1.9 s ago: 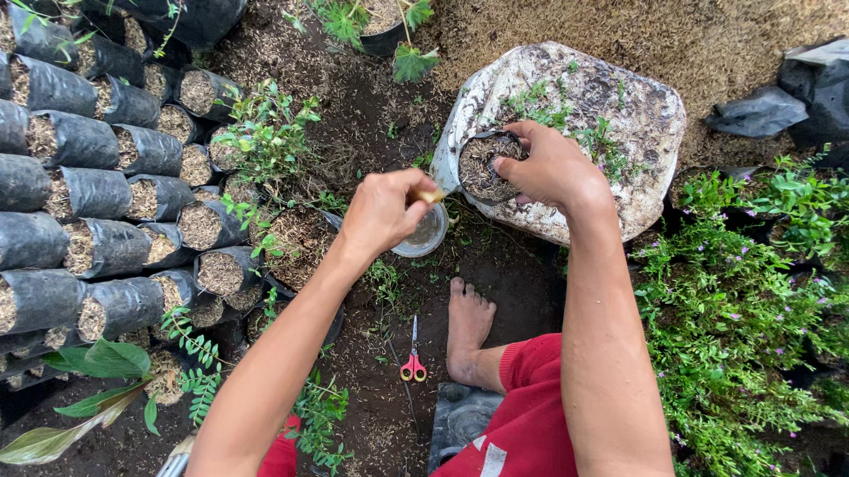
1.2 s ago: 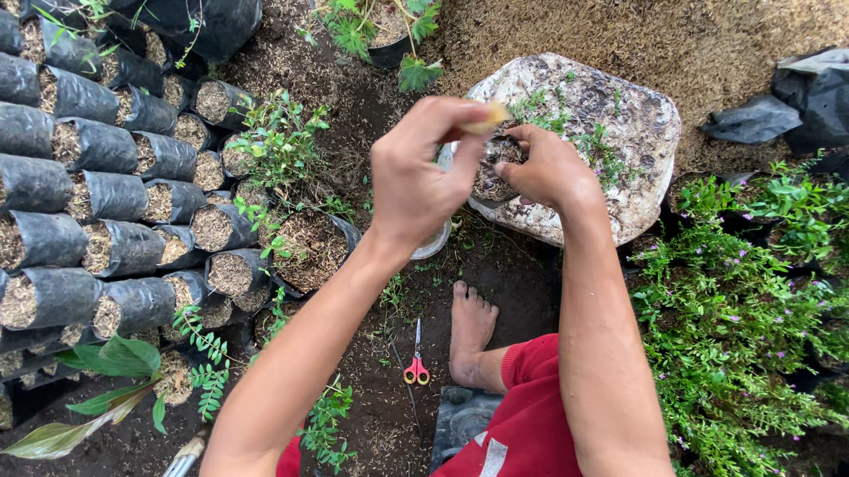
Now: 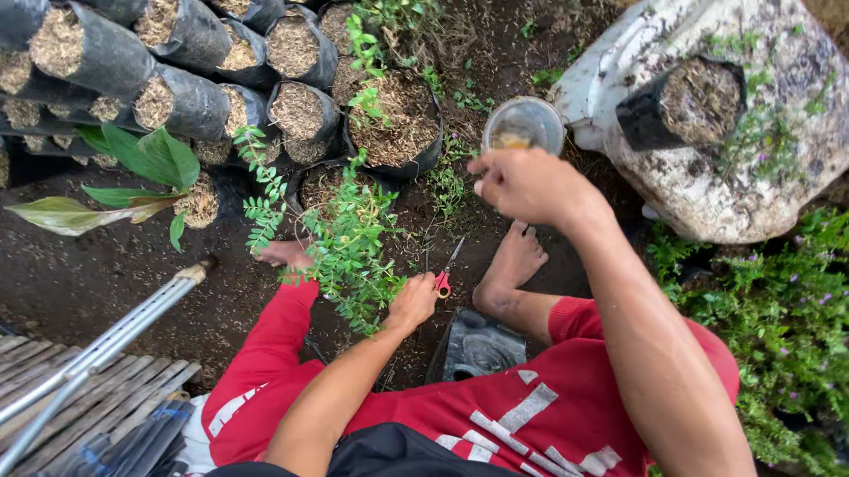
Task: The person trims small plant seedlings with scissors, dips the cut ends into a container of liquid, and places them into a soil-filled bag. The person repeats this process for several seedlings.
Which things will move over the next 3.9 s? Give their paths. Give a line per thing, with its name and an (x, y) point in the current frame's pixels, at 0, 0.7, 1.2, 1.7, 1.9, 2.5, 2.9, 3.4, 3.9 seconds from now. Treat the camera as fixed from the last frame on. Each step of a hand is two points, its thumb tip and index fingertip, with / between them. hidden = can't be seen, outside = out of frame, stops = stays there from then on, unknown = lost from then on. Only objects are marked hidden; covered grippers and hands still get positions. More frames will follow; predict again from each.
red-handled scissors: (443, 276) (457, 320) (426, 339) (413, 293) (404, 283) (402, 276) (402, 280) (429, 294) (448, 298)
bunch of leafy green cuttings: hidden (396, 256) (406, 235) (420, 227) (418, 225) (419, 223) (430, 227) (456, 179) (480, 187)
left hand: (439, 291)/(431, 281) (452, 329)/(445, 322) (413, 361)/(411, 341) (420, 318)/(427, 304) (410, 305)/(416, 292) (406, 298)/(413, 283) (408, 305)/(414, 288) (422, 300)/(413, 300) (460, 249)/(454, 233)
right hand: (483, 189)/(475, 172) (401, 275)/(394, 262) (420, 240)/(417, 249) (441, 228)/(437, 229) (440, 227)/(438, 230) (442, 226)/(438, 229) (452, 226)/(444, 227) (477, 192)/(475, 187) (502, 191)/(493, 182)

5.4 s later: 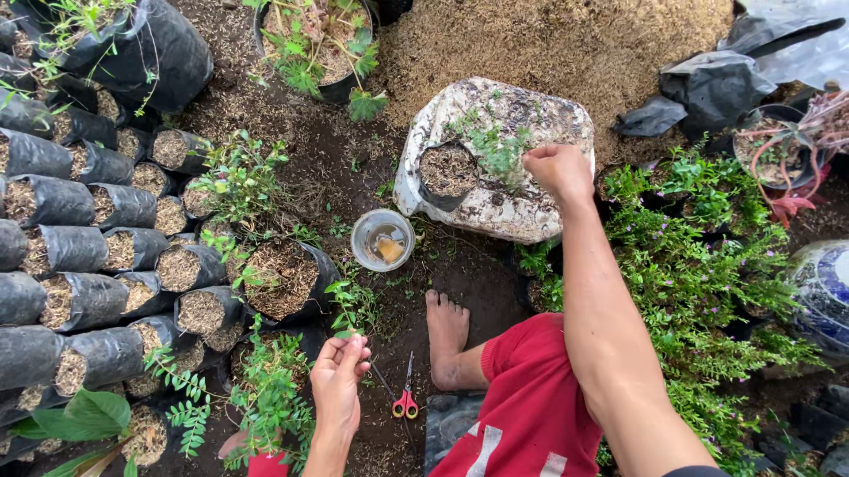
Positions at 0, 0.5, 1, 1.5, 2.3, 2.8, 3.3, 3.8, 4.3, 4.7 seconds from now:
bunch of leafy green cuttings: (349, 311) (356, 306) (361, 311) (361, 309) (364, 313) (358, 280) (340, 217) (336, 226) (338, 279) (338, 279)
left hand: (355, 340)/(356, 336) (367, 334)/(367, 334) (372, 340)/(373, 338) (372, 339)/(373, 336) (376, 340)/(377, 338) (375, 312)/(378, 307) (367, 257)/(371, 249) (356, 265)/(360, 270) (350, 311)/(356, 310) (350, 314)/(356, 313)
right hand: (523, 162)/(531, 160) (527, 161)/(534, 158) (532, 154)/(533, 156) (532, 146)/(545, 165) (525, 156)/(535, 155) (494, 156)/(495, 151) (380, 211)/(380, 204) (364, 231)/(358, 219) (489, 141)/(516, 141) (508, 160)/(510, 158)

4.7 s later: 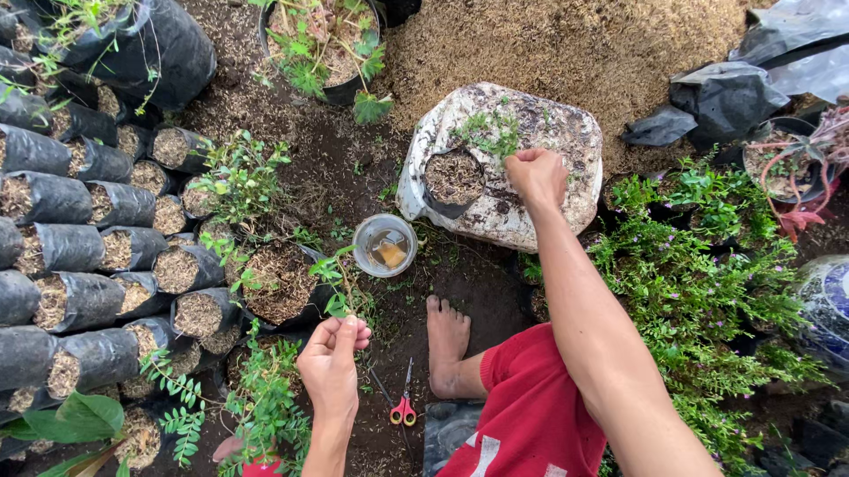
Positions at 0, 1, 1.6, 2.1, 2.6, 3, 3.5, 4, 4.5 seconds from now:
bunch of leafy green cuttings: (338, 285) (324, 280) (339, 179) (374, 194) (313, 153) (334, 139) (337, 148) (336, 164) (332, 187)
left hand: (349, 321)/(355, 320) (339, 315)/(347, 314) (348, 231)/(350, 230) (375, 235)/(383, 233) (334, 191)/(341, 189) (355, 185)/(363, 181) (359, 192)/(372, 194) (346, 209)/(355, 203) (341, 232)/(346, 233)
right hand: (513, 167)/(515, 165) (566, 129)/(560, 122) (441, 190)/(426, 179) (422, 189)/(414, 170) (401, 207)/(395, 181) (388, 192)/(374, 174) (399, 182)/(390, 174) (367, 198)/(368, 200) (363, 223)/(364, 224)

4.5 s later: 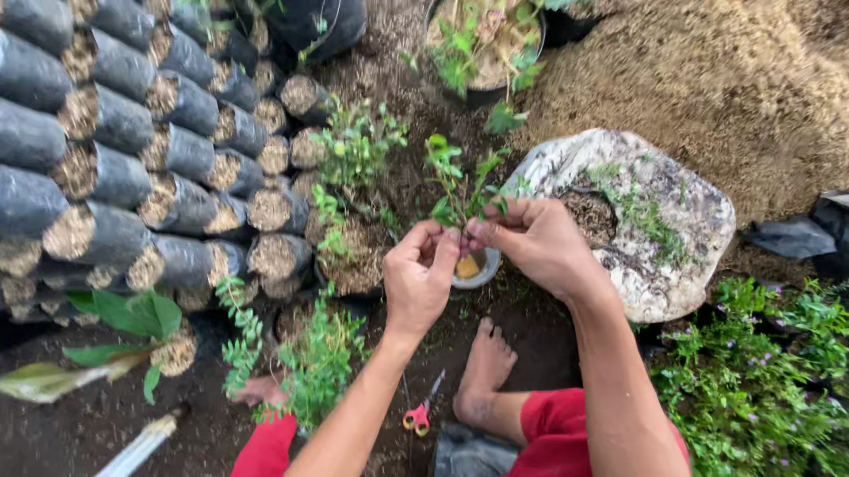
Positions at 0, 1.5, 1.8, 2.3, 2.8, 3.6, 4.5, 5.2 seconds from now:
bunch of leafy green cuttings: (460, 188) (452, 219) (412, 233) (366, 275) (375, 320) (409, 319) (419, 314) (398, 216)
left hand: (454, 234)/(455, 236) (429, 262)/(431, 243) (410, 271)/(411, 261) (379, 317)/(382, 305) (383, 358)/(387, 351) (411, 360)/(416, 355) (423, 356)/(428, 346) (413, 258)/(415, 245)
right hand: (477, 233)/(474, 234) (436, 248)/(438, 246) (429, 263)/(434, 254) (673, 206)/(671, 192) (675, 231)/(669, 224) (670, 265)/(671, 266) (650, 266)/(641, 258) (434, 269)/(436, 257)

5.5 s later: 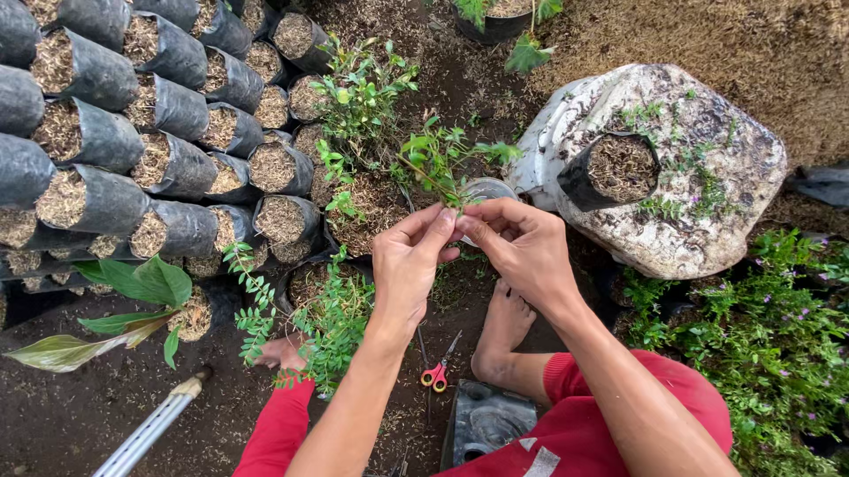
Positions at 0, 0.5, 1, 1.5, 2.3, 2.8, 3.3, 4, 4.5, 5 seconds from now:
bunch of leafy green cuttings: (438, 166) (442, 171) (424, 170) (419, 168) (439, 189) (386, 239) (407, 272) (418, 172) (439, 163) (446, 170)
left hand: (446, 218)/(449, 207) (449, 216)/(456, 215) (429, 216)/(437, 209) (422, 218)/(432, 210) (446, 228)/(445, 218) (393, 285)/(397, 278) (412, 309)/(415, 304) (442, 239)/(454, 231) (447, 215)/(452, 216) (458, 223)/(462, 234)
right hand: (468, 224)/(467, 215) (477, 222)/(484, 205) (494, 203)/(489, 194) (468, 255)/(464, 216) (455, 224)/(456, 206) (682, 206)/(686, 185) (645, 212)/(655, 208) (540, 173)/(524, 154) (478, 193)/(466, 188) (473, 198)/(469, 190)

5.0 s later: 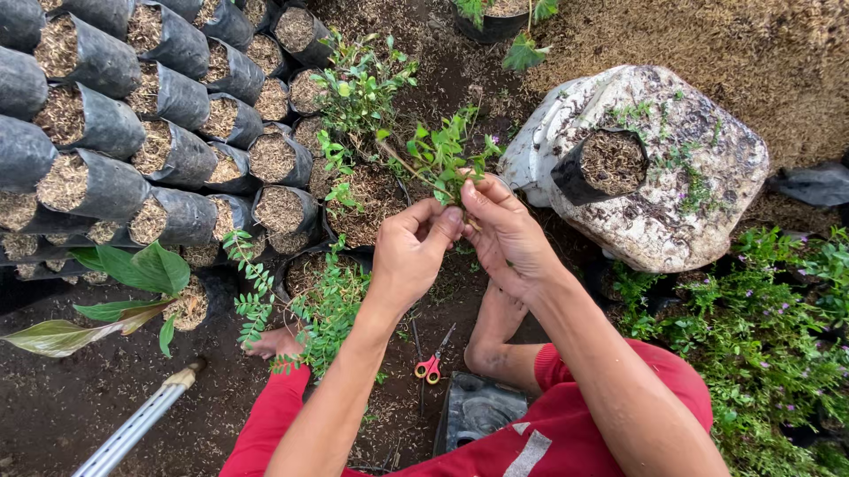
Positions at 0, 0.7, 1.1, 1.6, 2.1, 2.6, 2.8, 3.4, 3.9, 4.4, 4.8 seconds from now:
bunch of leafy green cuttings: (444, 162) (437, 160) (347, 191) (337, 240) (351, 234) (361, 236) (367, 242) (381, 245) (434, 221) (407, 166) (424, 177)
left hand: (456, 212)/(459, 224) (446, 207)/(457, 210) (364, 241)/(373, 240) (350, 280)/(358, 283) (368, 278)/(376, 280) (374, 283)/(381, 285) (383, 289)/(391, 291) (397, 292)/(404, 292) (445, 270)/(455, 274) (429, 213)/(436, 216) (441, 224)/(436, 221)
right hand: (471, 189)/(466, 181) (458, 190)/(447, 182) (705, 91)/(699, 81) (620, 124)/(621, 112) (695, 142)/(692, 131) (649, 170)/(658, 188) (615, 178)/(623, 194) (678, 194)/(668, 197) (728, 142)/(714, 150) (452, 210)/(448, 202) (451, 228)/(452, 211)

